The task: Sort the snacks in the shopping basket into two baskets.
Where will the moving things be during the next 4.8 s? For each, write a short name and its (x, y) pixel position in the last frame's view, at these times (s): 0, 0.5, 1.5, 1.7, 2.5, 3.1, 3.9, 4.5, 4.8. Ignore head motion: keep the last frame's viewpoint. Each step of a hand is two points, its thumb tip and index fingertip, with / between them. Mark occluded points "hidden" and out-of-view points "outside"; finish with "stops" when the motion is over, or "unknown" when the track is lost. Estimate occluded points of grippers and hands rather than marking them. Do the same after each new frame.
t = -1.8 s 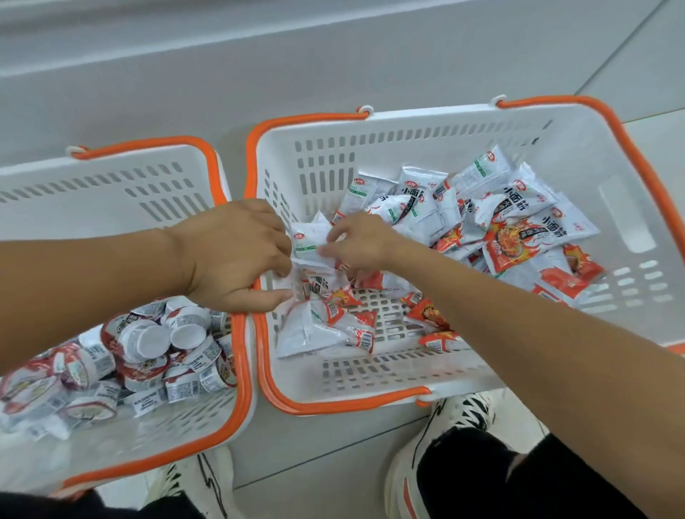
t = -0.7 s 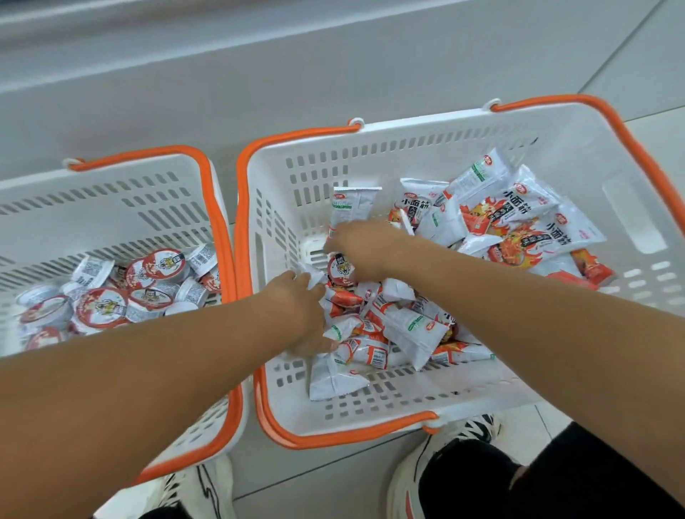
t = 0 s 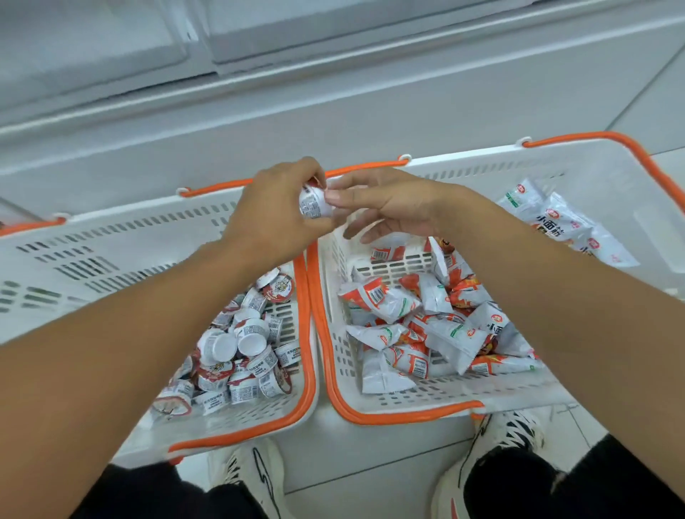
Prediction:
left hand: (346, 215)/(323, 191) (274, 222)/(264, 194) (378, 306)/(370, 289) (380, 283)/(359, 272) (394, 269)/(400, 265) (442, 364)/(392, 334) (373, 313)/(373, 300) (442, 344)/(426, 287) (424, 341)/(406, 327)
right hand: (325, 199)/(326, 205) (386, 323)/(367, 275) (396, 293)/(402, 284) (384, 262)/(410, 264) (379, 323)/(378, 331) (423, 274)/(445, 230) (424, 288)/(406, 282) (433, 294)/(416, 283) (473, 341)/(475, 314)

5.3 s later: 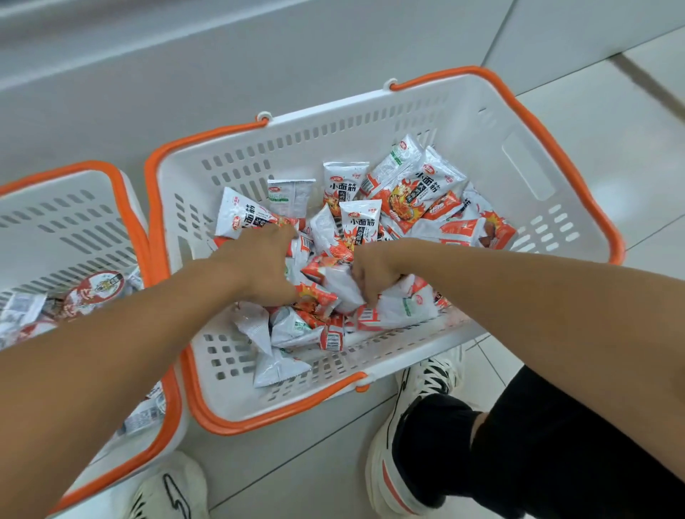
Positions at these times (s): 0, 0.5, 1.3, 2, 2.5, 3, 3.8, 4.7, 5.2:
left hand: (290, 292)/(293, 241) (296, 330)/(296, 285) (282, 239)/(279, 230) (314, 251)/(317, 224) (361, 238)/(358, 241) (341, 310)/(326, 302) (363, 283)/(329, 296) (354, 305)/(350, 291) (371, 327)/(374, 279)
right hand: (364, 308)/(368, 297) (309, 261)/(310, 247) (302, 263)/(286, 236) (318, 254)/(312, 254) (310, 273)/(294, 287) (448, 309)/(428, 259) (411, 307)/(426, 290) (368, 262)/(363, 217) (418, 228)/(412, 215)

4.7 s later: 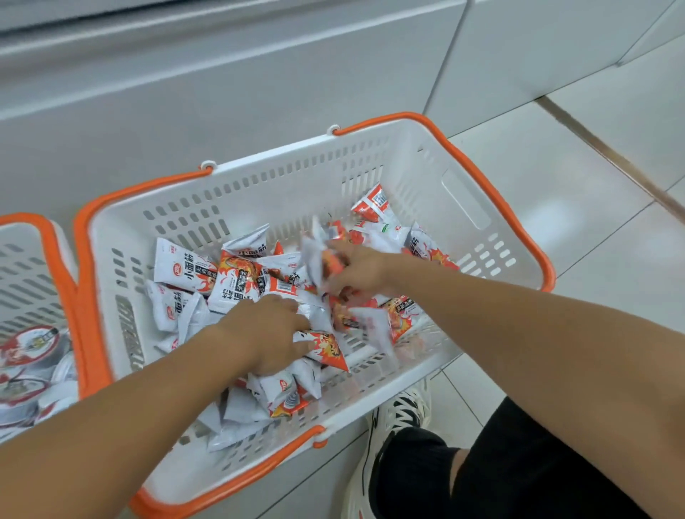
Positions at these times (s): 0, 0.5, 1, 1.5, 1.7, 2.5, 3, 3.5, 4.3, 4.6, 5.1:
white basket with orange handles: (32, 342) (32, 342) (32, 342) (32, 342) (32, 342) (32, 342) (32, 342) (32, 342) outside outside outside
left hand: (314, 345)/(311, 328) (332, 366)/(335, 314) (318, 319)/(335, 279) (315, 314)/(319, 275) (300, 327)/(330, 269) (307, 327)/(302, 280) (297, 342)/(305, 299) (265, 288)/(270, 271) (76, 384)/(71, 362) outside outside
right hand: (328, 298)/(321, 253) (375, 262)/(369, 248) (340, 341)/(319, 321) (324, 328)/(319, 309) (316, 336)/(295, 311) (313, 330)/(309, 328) (358, 278)/(355, 261) (303, 250)/(314, 253) (31, 278)/(26, 266) outside outside

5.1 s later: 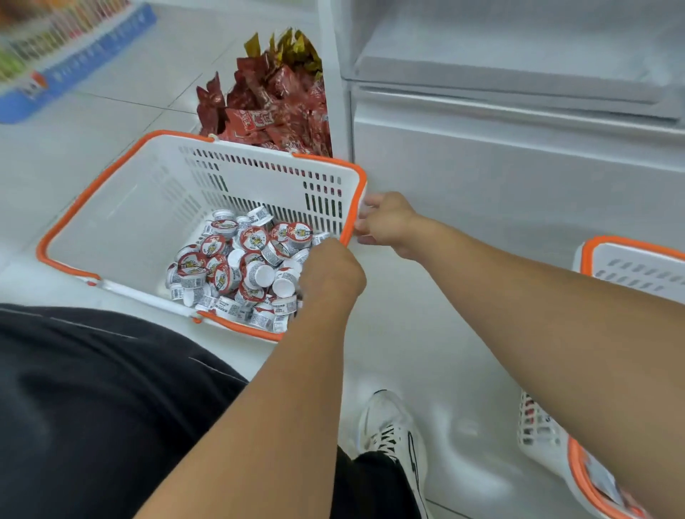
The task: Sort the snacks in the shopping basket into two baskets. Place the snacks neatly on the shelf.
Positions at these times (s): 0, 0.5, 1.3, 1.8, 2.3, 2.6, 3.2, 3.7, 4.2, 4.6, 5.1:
white basket with orange handles: (626, 375) outside (612, 352) (605, 332) stops
white basket with orange handles: (214, 230) (315, 165) stops
left hand: (339, 269)/(336, 260) (612, 329)/(571, 294) (478, 259)/(456, 242) outside outside outside (492, 388)/(510, 336) (666, 357)/(632, 340) outside outside outside
right hand: (360, 229)/(357, 217) outside outside outside outside outside (573, 400)/(569, 391) outside unknown

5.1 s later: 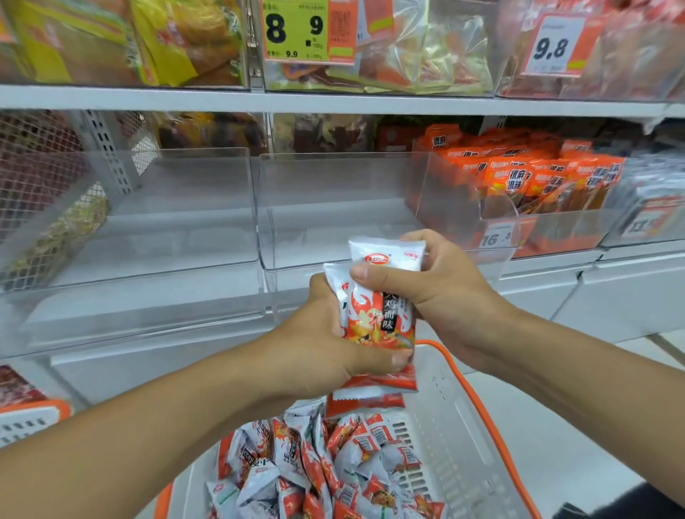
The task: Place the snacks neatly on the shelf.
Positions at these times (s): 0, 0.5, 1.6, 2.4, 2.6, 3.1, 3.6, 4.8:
bunch of white and orange snack packets: (377, 321) (362, 342) (371, 199) (292, 198) (295, 198) (291, 193) stops
bunch of white and orange snack packets: hidden hidden hidden hidden hidden hidden (301, 483) (316, 296)
left hand: (398, 364)/(368, 287) (415, 358)/(375, 274) (305, 246)/(283, 221) (281, 262)/(276, 245) (280, 265)/(278, 238) (276, 492)/(272, 447) (279, 496)/(291, 455) (272, 193)/(350, 248)
right hand: (356, 278)/(374, 255) (347, 326)/(351, 298) (351, 180)/(350, 179) (290, 206)/(298, 194) (289, 199)/(315, 193) (330, 474)/(337, 447) (320, 467)/(326, 468) (408, 296)/(362, 215)

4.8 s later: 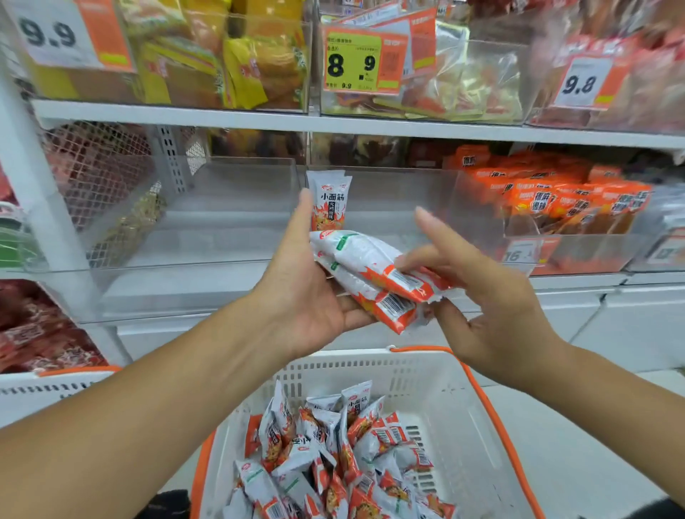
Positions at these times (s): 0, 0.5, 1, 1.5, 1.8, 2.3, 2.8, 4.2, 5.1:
bunch of white and orange snack packets: (375, 278) (382, 270) (391, 277) (400, 268) (404, 187) (335, 216) (329, 217) stops
bunch of white and orange snack packets: hidden hidden hidden hidden hidden hidden hidden (361, 401) (391, 280)
left hand: (329, 202)/(387, 252) (366, 213)/(391, 246) (404, 252)/(374, 223) (403, 204)/(405, 223) (327, 253)/(323, 216) (322, 260)/(329, 213) (328, 248)/(318, 220) (300, 441)/(293, 444) (380, 264)/(405, 267)
right hand: (435, 295)/(404, 224) (377, 310)/(387, 244) (408, 311)/(393, 276) (399, 281)/(383, 264) (393, 185)/(389, 189) (328, 230)/(334, 218) (346, 209)/(368, 204) (372, 370)/(371, 373) (421, 260)/(412, 252)

